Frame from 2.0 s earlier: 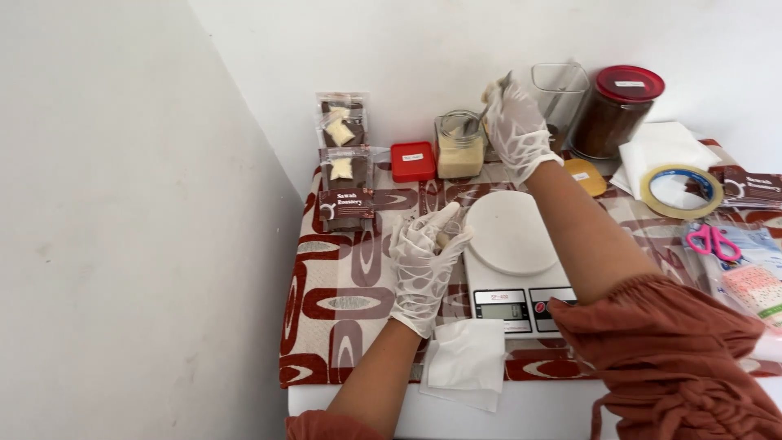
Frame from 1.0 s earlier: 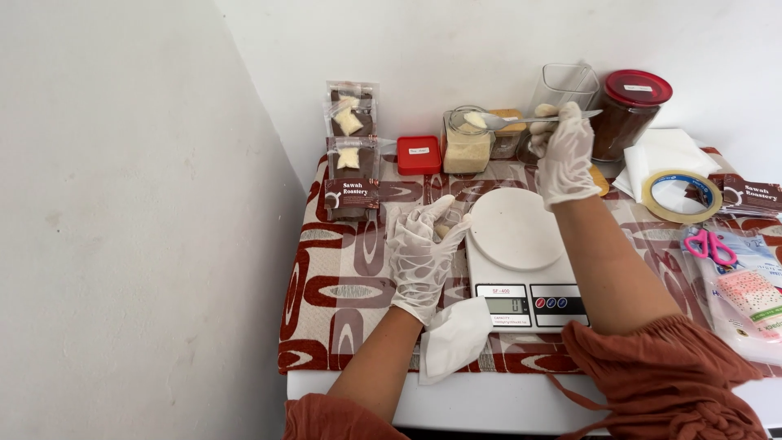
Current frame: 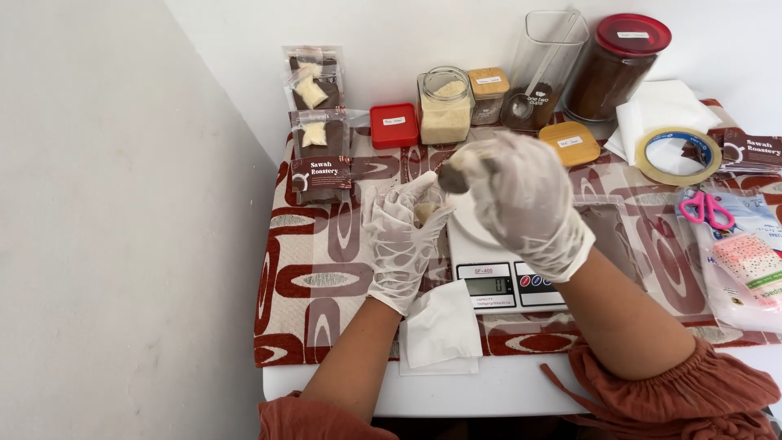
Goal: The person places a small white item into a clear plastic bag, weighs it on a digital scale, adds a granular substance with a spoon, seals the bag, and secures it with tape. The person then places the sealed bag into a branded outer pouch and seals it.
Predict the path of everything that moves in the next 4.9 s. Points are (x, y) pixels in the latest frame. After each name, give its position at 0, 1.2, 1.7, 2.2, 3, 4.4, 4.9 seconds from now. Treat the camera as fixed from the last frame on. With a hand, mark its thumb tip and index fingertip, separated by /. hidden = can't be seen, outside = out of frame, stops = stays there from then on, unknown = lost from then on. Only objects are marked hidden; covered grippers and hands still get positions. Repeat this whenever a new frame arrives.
metal spoon: (452, 180) (475, 79) (522, 79) (502, 132) (431, 179) (483, 80) (518, 113)
small clear sachet of cream powder: (425, 211) (431, 209) (425, 205) (409, 201) (419, 208) (427, 209) (425, 208)
left hand: (456, 207)/(419, 186) (459, 205)/(437, 176) (451, 200)/(426, 171) (443, 197)/(408, 175) (445, 201)/(408, 184) (464, 206)/(429, 182) (458, 203)/(424, 179)
right hand: (465, 150)/(459, 154) (505, 52)/(481, 63) (565, 63)/(534, 68) (533, 98)/(507, 116) (471, 129)/(446, 183) (527, 55)/(497, 69) (553, 85)/(527, 95)

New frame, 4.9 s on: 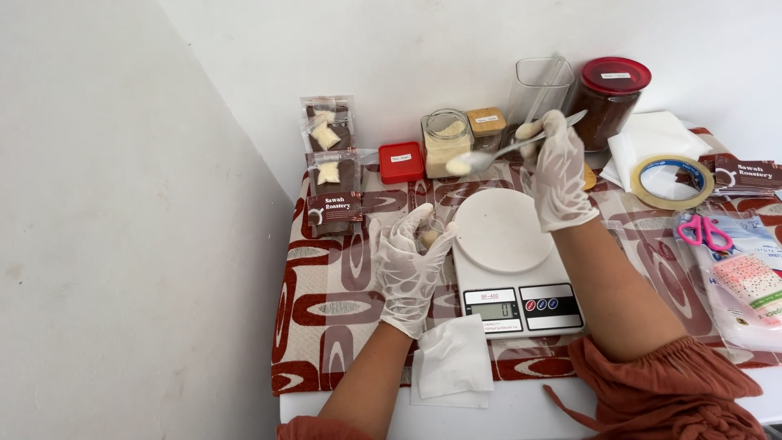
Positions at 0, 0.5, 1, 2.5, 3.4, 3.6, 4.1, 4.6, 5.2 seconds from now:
metal spoon: (511, 148) (484, 175) hidden (501, 140) (442, 208) (502, 120) (472, 119) stops
small clear sachet of cream powder: (429, 236) (424, 234) hidden (431, 231) (432, 234) (431, 231) (429, 228) (433, 219) (441, 221)
left hand: (459, 231)/(426, 209) (448, 230)/(423, 211) (458, 234)/(432, 212) (459, 228)/(425, 203) (455, 233)/(428, 215) (452, 230)/(427, 208) (456, 230)/(422, 207) (461, 233)/(424, 197) (463, 227)/(449, 217)
right hand: (540, 122)/(517, 131) (507, 134)/(491, 166) (426, 246)/(439, 229) (528, 117)/(506, 130) (471, 180)/(467, 199) (531, 93)/(515, 114) (478, 165)/(487, 161) (453, 210)/(448, 205) (443, 214)/(439, 210)

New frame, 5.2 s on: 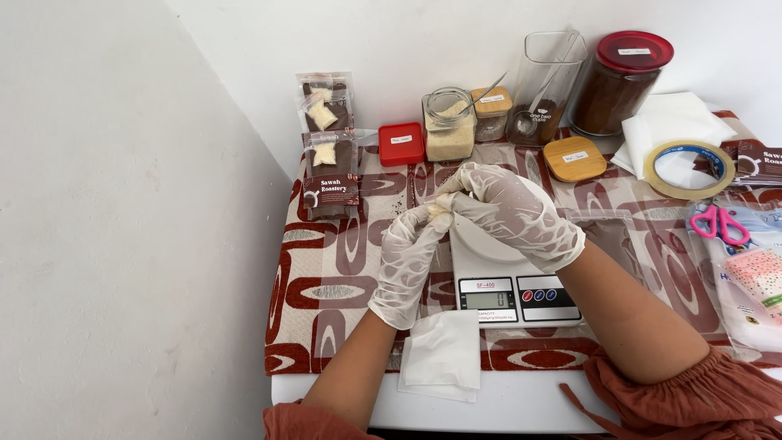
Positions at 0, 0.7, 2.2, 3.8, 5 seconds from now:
small clear sachet of cream powder: (440, 209) (435, 216) (478, 149) hidden hidden
left hand: (462, 216)/(449, 204) (456, 226)/(450, 214) (389, 199)/(395, 177) (482, 211)/(491, 196) (682, 353)/(673, 333)
right hand: (441, 202)/(437, 197) (443, 202)/(435, 199) (496, 137)/(496, 133) (741, 300)/outside (580, 313)/(586, 302)

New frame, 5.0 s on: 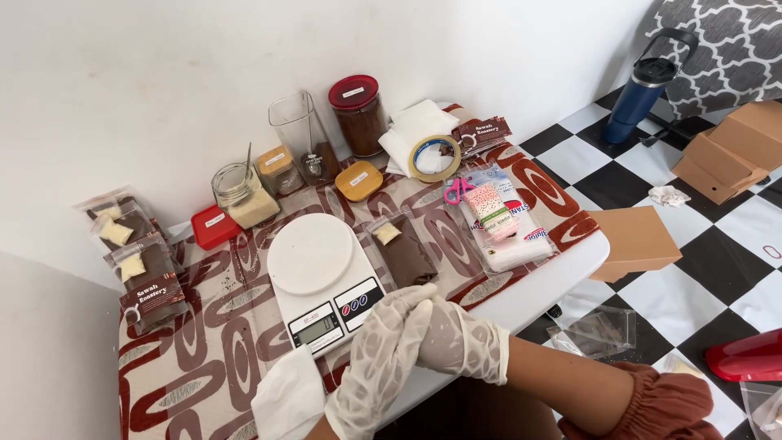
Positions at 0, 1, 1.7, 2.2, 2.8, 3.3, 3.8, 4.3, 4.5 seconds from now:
small clear sachet of cream powder: hidden hidden hidden hidden hidden hidden (291, 290) (297, 302) (300, 307)
roll of clear tape: (434, 158) (428, 153) (475, 129) (525, 117) (465, 160) (377, 240) (365, 278) (316, 339) (315, 345)
stack of white tissues: (415, 130) (415, 130) (418, 145) (422, 136) (412, 142) stops
left hand: (422, 308)/(424, 293) (383, 291)/(332, 296) (372, 169)/(371, 172) (421, 135)/(410, 130) (427, 161)/(412, 147) (358, 261)/(344, 255) (293, 287)/(295, 282) (299, 305)/(302, 295) (292, 319)/(292, 285)
right hand: (398, 302)/(408, 289) (437, 166)/(444, 168) (492, 150)/(496, 150) (533, 144)/(541, 140) (480, 196)/(474, 176) (391, 287)/(391, 258) (391, 274)/(384, 267) (302, 314)/(296, 294) (310, 316)/(310, 316)

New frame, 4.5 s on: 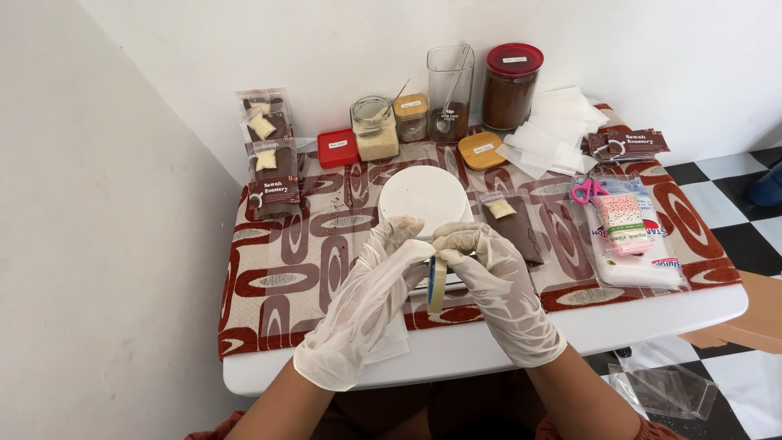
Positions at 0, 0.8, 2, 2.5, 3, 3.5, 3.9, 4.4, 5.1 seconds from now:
small clear sachet of cream powder: (428, 246) hidden (395, 227) (373, 224) (351, 222) (331, 219) (328, 243) (317, 245) (300, 247)
roll of clear tape: (436, 284) (442, 290) (434, 273) (428, 273) (381, 260) (328, 270) (296, 315) (287, 311) (301, 322)
pink scissors: (588, 191) (588, 191) (588, 191) (588, 191) (584, 200) (481, 223) (395, 253) (502, 210) (526, 246)
left hand: (414, 254)/(420, 224) (434, 250)/(436, 251) (383, 220)/(383, 216) (369, 226)/(373, 218) (338, 213)/(353, 212) (325, 220)/(336, 218) (327, 244)/(341, 242) (311, 246)/(326, 243) (303, 250)/(314, 236)
right hand: (443, 256)/(438, 257) (430, 264)/(439, 241) (422, 295)/(434, 253) (505, 234)/(520, 196) (582, 193)/(601, 185) (484, 238)/(446, 205) (417, 268)/(383, 240) (530, 212)/(519, 194) (356, 265)/(352, 227)

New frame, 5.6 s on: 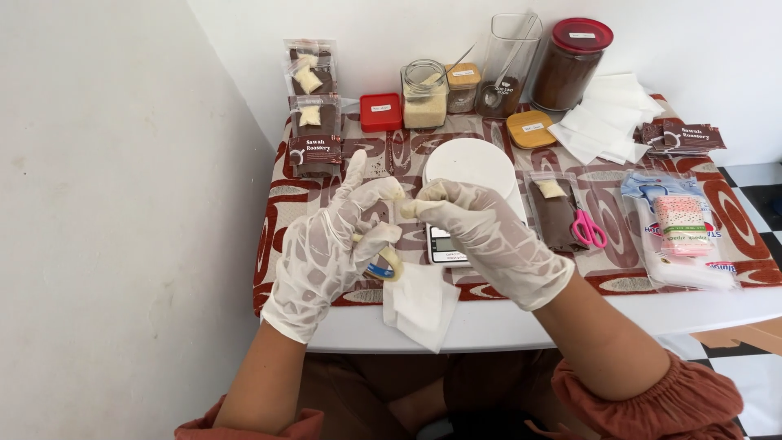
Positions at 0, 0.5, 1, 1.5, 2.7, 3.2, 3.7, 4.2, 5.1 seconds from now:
small clear sachet of cream powder: (407, 207) (554, 187) hidden hidden hidden hidden (418, 190) (411, 189) (383, 180)
roll of clear tape: (380, 260) (380, 226) (427, 238) (438, 225) (343, 166) (343, 166) (343, 166) hidden hidden
clear pouch of brown coffee: (556, 213) (556, 213) (556, 213) (556, 213) (402, 213) (390, 202) (403, 216) (398, 217) (380, 202)
left hand: (385, 219)/(385, 179) (360, 190)/(342, 132) (430, 232)/(416, 182) (438, 221)/(424, 170) (362, 173)/(395, 174) (389, 181)/(388, 192) (403, 193)/(406, 196) (406, 197)/(395, 190) (366, 189)/(357, 180)
right hand: (405, 217)/(408, 213) (559, 203)/(559, 193) (609, 230)/(641, 173) (544, 180)/(545, 158) (407, 167)/(386, 112) (435, 165)/(442, 172) (430, 181)/(430, 190) (413, 165)/(435, 139) (411, 161)/(386, 152)

